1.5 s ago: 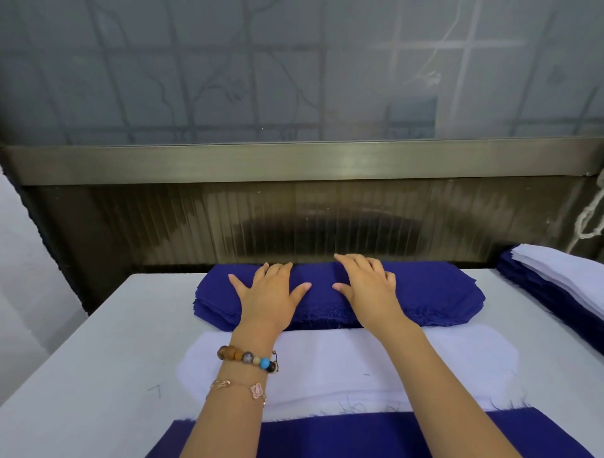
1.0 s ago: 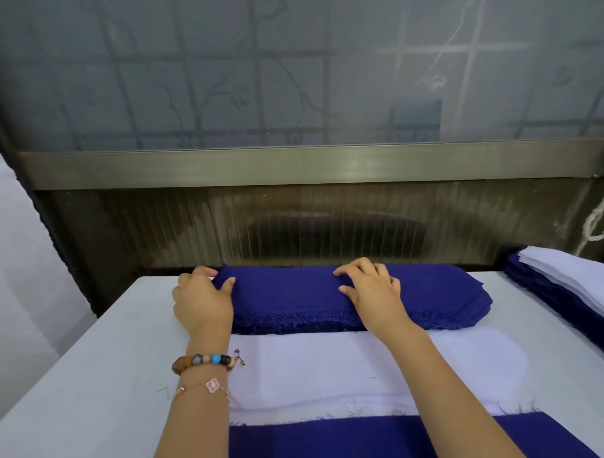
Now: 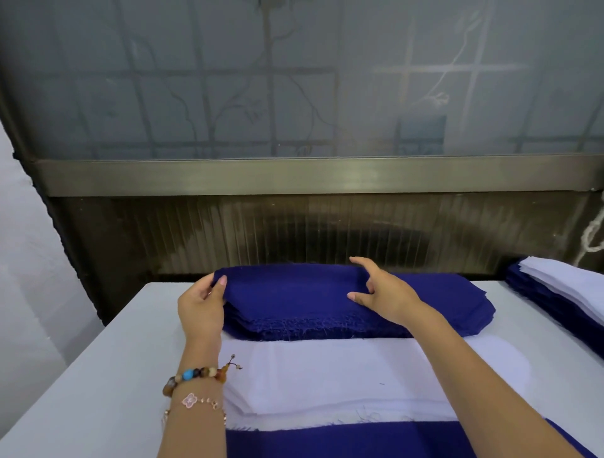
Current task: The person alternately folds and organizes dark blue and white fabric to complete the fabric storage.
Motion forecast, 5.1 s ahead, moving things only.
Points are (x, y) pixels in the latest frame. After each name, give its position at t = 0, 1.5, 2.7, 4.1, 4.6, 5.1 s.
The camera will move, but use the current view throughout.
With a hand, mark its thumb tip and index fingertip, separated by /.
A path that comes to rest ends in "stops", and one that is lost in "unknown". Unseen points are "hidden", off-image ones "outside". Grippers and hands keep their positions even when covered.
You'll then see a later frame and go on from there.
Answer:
dark blue fabric piece: (349, 295) (355, 312) outside outside stops
left hand: (221, 279)/(219, 270) (199, 296)/(198, 295) outside outside (315, 356)/(320, 340) (323, 356)/(319, 329)
right hand: (348, 294)/(352, 256) (512, 313)/(514, 323) (569, 450)/(572, 434) (550, 447)/(538, 450) (385, 355)/(372, 340) (359, 362)/(353, 347)

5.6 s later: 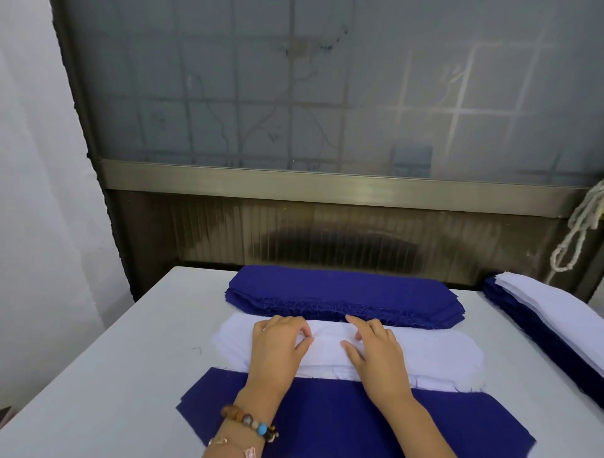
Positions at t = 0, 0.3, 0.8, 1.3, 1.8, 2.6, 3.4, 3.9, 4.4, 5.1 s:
white fabric piece: (343, 348) (343, 348) (344, 347) (344, 348) (344, 349) (353, 349) (350, 345) (351, 347) (348, 405) (345, 412)
left hand: (313, 331)/(313, 330) (311, 334)/(311, 332) (320, 336)/(316, 336) (319, 335)/(317, 318) (313, 329)/(315, 329) (263, 321)/(260, 324) (242, 313)/(240, 318) (232, 309)/(228, 312) (213, 369)/(209, 386) (214, 375)/(209, 365)
right hand: (344, 336)/(346, 311) (345, 337)/(344, 316) (345, 336)/(342, 314) (346, 335)/(343, 314) (376, 333)/(374, 321) (457, 344)/(456, 336) (469, 338)/(473, 333) (481, 343)/(482, 341) (502, 405)/(494, 411) (509, 413)/(505, 409)

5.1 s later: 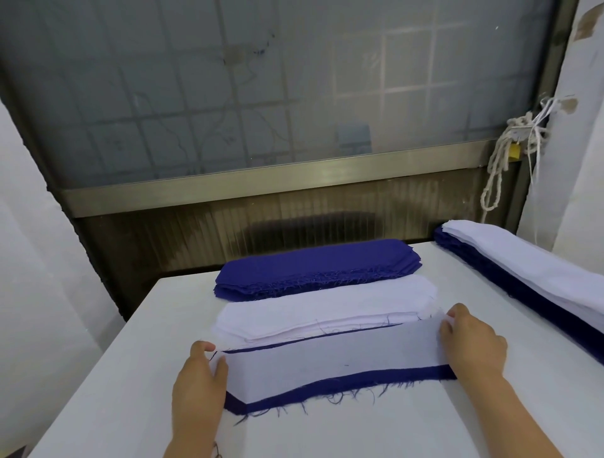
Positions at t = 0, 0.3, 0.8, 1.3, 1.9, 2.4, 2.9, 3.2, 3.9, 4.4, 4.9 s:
left hand: (220, 355)/(213, 349) (215, 360)/(209, 350) (213, 360)/(212, 351) (210, 356)/(215, 353) (261, 368)/(262, 365) (260, 346)/(264, 347) (307, 304)/(305, 291) (306, 303)/(302, 286) (308, 312)/(308, 310) (311, 307)/(310, 294) (300, 306)/(294, 309)
right hand: (457, 323)/(455, 322) (463, 326)/(461, 326) (466, 331)/(462, 321) (470, 334)/(461, 324) (404, 328)/(404, 331) (397, 307)/(393, 310) (330, 294)/(324, 285) (331, 293)/(326, 282) (332, 298)/(320, 276) (336, 312)/(322, 288) (339, 297)/(337, 290)

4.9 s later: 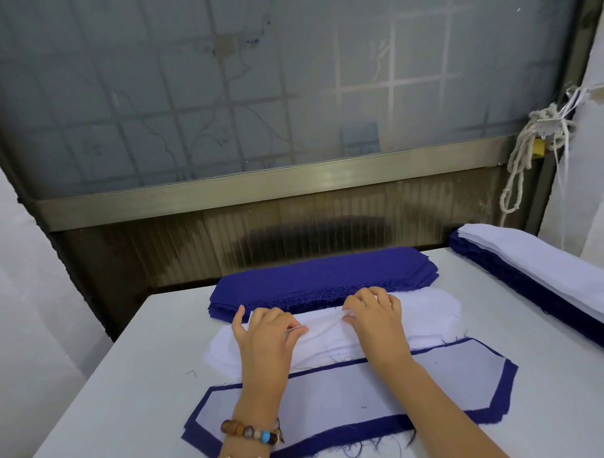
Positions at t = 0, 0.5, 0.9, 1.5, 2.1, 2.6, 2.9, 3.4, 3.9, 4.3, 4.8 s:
white fabric piece: (333, 330) (333, 330) (332, 332) (332, 331) (335, 330) (335, 328) (332, 318) (343, 337) (345, 385) (344, 392) (345, 394)
left hand: (306, 329)/(299, 333) (301, 324)/(293, 318) (293, 326)/(282, 326) (246, 332)/(238, 328) (233, 332)/(217, 333) (222, 324)/(224, 322) (218, 320)/(218, 318) (213, 330)/(215, 328) (215, 375)/(217, 382) (212, 390)/(212, 384) (203, 401)/(204, 389)
right hand: (349, 316)/(347, 308) (338, 339)/(332, 317) (351, 320)/(334, 304) (401, 303)/(393, 295) (442, 302)/(447, 300) (447, 288)/(451, 283) (447, 289)/(452, 284) (473, 313)/(473, 307) (484, 349)/(481, 344) (483, 353)/(480, 338) (494, 357)/(492, 348)

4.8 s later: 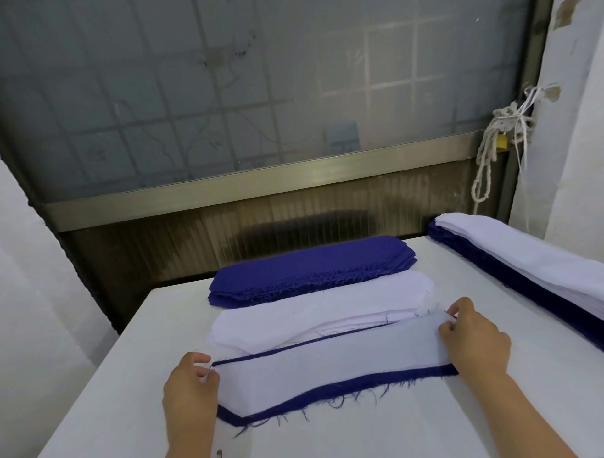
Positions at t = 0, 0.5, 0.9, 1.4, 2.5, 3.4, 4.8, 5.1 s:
white fabric piece: (330, 360) (331, 358) (342, 363) stops
left hand: (207, 372)/(207, 363) (206, 375)/(203, 360) (225, 350)/(233, 344) (257, 366)/(256, 374) (272, 265)/(268, 268) (233, 273)/(215, 279) (221, 271)/(220, 274) (216, 274)/(216, 275)
right hand: (458, 324)/(457, 317) (461, 326)/(456, 315) (435, 316)/(428, 307) (407, 330)/(403, 329) (294, 264)/(299, 260) (294, 266)/(300, 261) (295, 267)/(299, 254) (296, 269)/(307, 233)

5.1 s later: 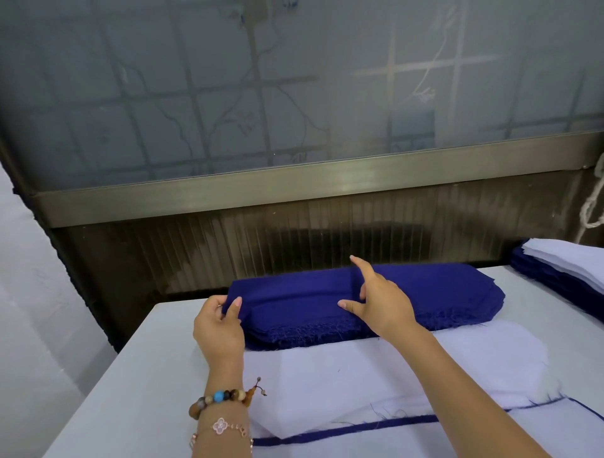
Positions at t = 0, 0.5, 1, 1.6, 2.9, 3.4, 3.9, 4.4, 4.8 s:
dark blue fabric piece: (362, 295) (358, 290) (358, 292) (353, 290) (396, 437) outside outside outside outside
left hand: (234, 298)/(234, 299) (239, 295)/(238, 302) (238, 293)/(234, 288) (238, 293)/(231, 290) (209, 445)/(207, 453) outside/(213, 445) outside/(206, 450) outside/(214, 456) outside
right hand: (339, 300)/(354, 253) (417, 277)/(424, 272) (419, 272)/(421, 265) (455, 275)/(474, 271) (574, 391)/(577, 401) (559, 409)/(570, 407) (590, 428)/(584, 422) (584, 417)/(596, 427) (596, 417)/(593, 402)

